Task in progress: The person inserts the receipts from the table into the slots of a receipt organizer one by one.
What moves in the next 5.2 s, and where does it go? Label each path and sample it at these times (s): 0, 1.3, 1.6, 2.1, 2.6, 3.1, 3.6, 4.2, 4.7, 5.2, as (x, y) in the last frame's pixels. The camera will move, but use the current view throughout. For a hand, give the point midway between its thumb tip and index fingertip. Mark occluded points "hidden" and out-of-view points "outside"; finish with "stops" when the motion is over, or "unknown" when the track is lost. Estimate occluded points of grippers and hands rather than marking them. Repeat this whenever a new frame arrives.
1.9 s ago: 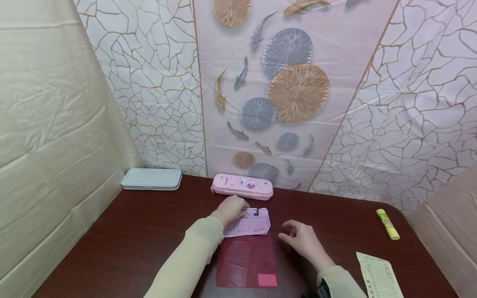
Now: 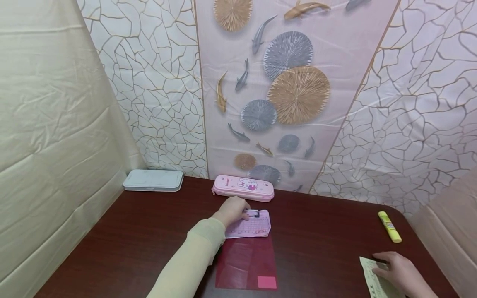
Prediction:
pale yellow receipt: (382, 281) (349, 271) (344, 266) (331, 256) (309, 250) (288, 249) (268, 243) (252, 237) (246, 233) (245, 232)
right hand: (373, 263) (369, 261) (366, 257) (355, 249) (332, 242) (310, 239) (291, 235) (275, 232) (269, 228) (268, 224)

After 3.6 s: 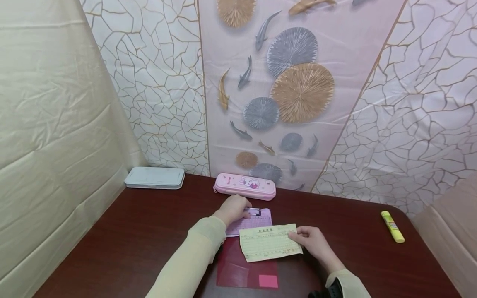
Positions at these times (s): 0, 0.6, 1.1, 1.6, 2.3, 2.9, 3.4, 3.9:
pale yellow receipt: (270, 243) (253, 236) (248, 232) (247, 231) (246, 232) (244, 231) (247, 228) (247, 227)
right hand: (293, 234) (277, 231) (271, 227) (270, 223) (269, 224) (262, 226) stops

